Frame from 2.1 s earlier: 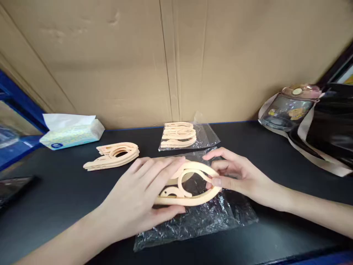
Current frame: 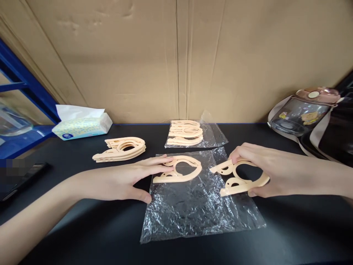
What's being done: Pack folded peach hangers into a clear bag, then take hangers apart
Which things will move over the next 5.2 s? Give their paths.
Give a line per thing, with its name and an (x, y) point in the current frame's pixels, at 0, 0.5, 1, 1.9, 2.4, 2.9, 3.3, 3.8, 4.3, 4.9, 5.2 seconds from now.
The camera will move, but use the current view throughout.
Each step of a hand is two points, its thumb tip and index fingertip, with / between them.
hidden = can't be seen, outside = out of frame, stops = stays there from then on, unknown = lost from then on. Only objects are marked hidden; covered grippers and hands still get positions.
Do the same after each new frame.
folded peach hanger: (240, 177) (230, 187) (220, 197) (189, 208) (186, 208) (183, 206) stops
left hand: (152, 197)/(176, 166) (149, 211)/(180, 171) (149, 210)/(179, 171) (152, 239)/(177, 171) (155, 237)/(174, 168) (155, 233)/(174, 170) (156, 236)/(173, 168) (153, 235)/(174, 164) (156, 223)/(175, 163) (154, 222)/(172, 155) (150, 163)/(154, 124)

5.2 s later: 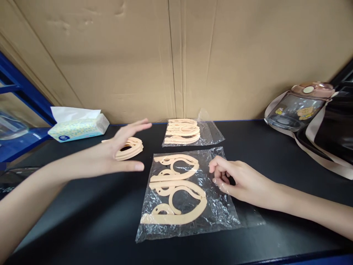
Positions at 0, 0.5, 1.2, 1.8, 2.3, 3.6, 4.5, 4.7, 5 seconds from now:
clear plastic bag: (194, 194) (199, 203) stops
folded peach hanger: (127, 146) (120, 147) (141, 135) (188, 175) (192, 164) (206, 174) (207, 172) (228, 151) (247, 164)
left hand: (145, 163)/(149, 123) (106, 143)/(120, 136) (145, 146)/(140, 125) (184, 187)/(185, 151) (176, 180)/(174, 146) (185, 184)/(193, 173) (182, 189)/(196, 173) (163, 164)/(173, 148) (144, 154)/(162, 151)
right hand: (217, 180)/(213, 177) (212, 177)/(207, 167) (221, 155)/(216, 153) (220, 169)/(232, 189) (217, 161)/(233, 175) (207, 189)/(207, 151) (214, 183)/(208, 152) (230, 169)/(222, 137) (262, 178)/(238, 155)

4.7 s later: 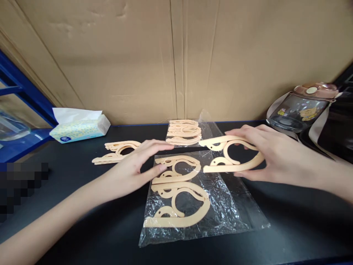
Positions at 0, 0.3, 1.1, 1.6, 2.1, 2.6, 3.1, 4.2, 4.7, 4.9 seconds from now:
clear plastic bag: (200, 197) (200, 197) (204, 200) (209, 199) (214, 201) (216, 203) (215, 202) (213, 202) stops
folded peach hanger: (232, 153) (250, 166) (210, 168) (196, 168) (192, 171) (192, 173) stops
left hand: (166, 165)/(175, 149) (146, 156)/(164, 153) (156, 159)/(168, 161) (160, 161)/(169, 162) (166, 168)/(175, 166) (170, 168)/(176, 166) (169, 165)/(175, 165) (161, 166)/(176, 164) (157, 161)/(172, 160) (151, 151)/(160, 145)
right hand: (233, 171)/(225, 139) (266, 180)/(241, 157) (223, 185)/(220, 157) (214, 179)/(221, 162) (215, 179)/(221, 165) (212, 180)/(223, 165) (211, 181)/(222, 165) (211, 180)/(223, 166) (211, 177)/(223, 165) (212, 175)/(221, 164)

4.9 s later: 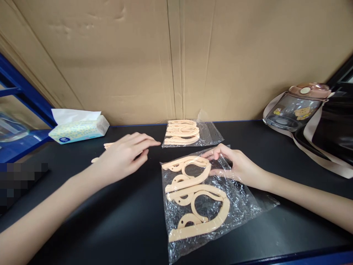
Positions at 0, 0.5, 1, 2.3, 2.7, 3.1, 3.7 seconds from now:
clear plastic bag: (210, 199) (211, 198) (208, 189) (209, 198) stops
folded peach hanger: (108, 148) (121, 150) (120, 149) (195, 170) stops
left hand: (150, 150)/(159, 145) (116, 160)/(119, 141) (122, 147)/(121, 140) (170, 180)/(178, 149) (177, 188)/(177, 148) (176, 188)/(177, 149) (175, 189)/(174, 149)
right hand: (210, 173)/(219, 163) (219, 184)/(204, 143) (216, 178)/(204, 145) (218, 162)/(218, 170) stops

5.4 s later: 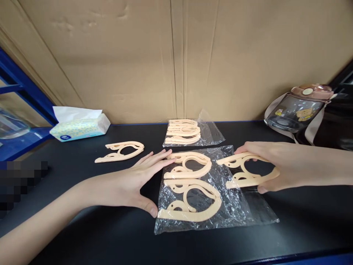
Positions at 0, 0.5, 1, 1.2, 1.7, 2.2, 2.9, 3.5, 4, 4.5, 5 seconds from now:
folded peach hanger: (248, 170) (224, 190) (211, 195) (206, 196) (196, 197) (192, 198) (191, 198) (195, 199) stops
right hand: (260, 181)/(237, 159) (239, 212)/(210, 174) unknown

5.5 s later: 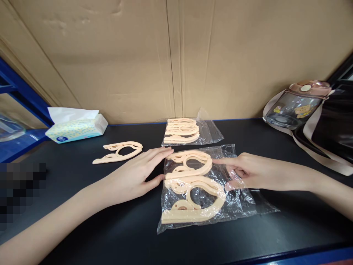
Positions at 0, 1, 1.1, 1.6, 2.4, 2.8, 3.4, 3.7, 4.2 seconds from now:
left hand: (166, 174)/(173, 151) (146, 159)/(158, 139) (146, 159)/(158, 139) (115, 161)/(128, 138) (159, 158)/(166, 152) (163, 157)/(169, 155) (164, 157)/(170, 155) (163, 157)/(169, 153) (120, 160)/(125, 137)
right hand: (228, 188)/(209, 164) (224, 190)/(206, 167) (224, 190)/(205, 167) (225, 190)/(204, 165) (222, 185)/(203, 159) (219, 187)/(202, 161) (220, 187)/(203, 156) (220, 186)/(203, 156) (219, 179)/(206, 160)

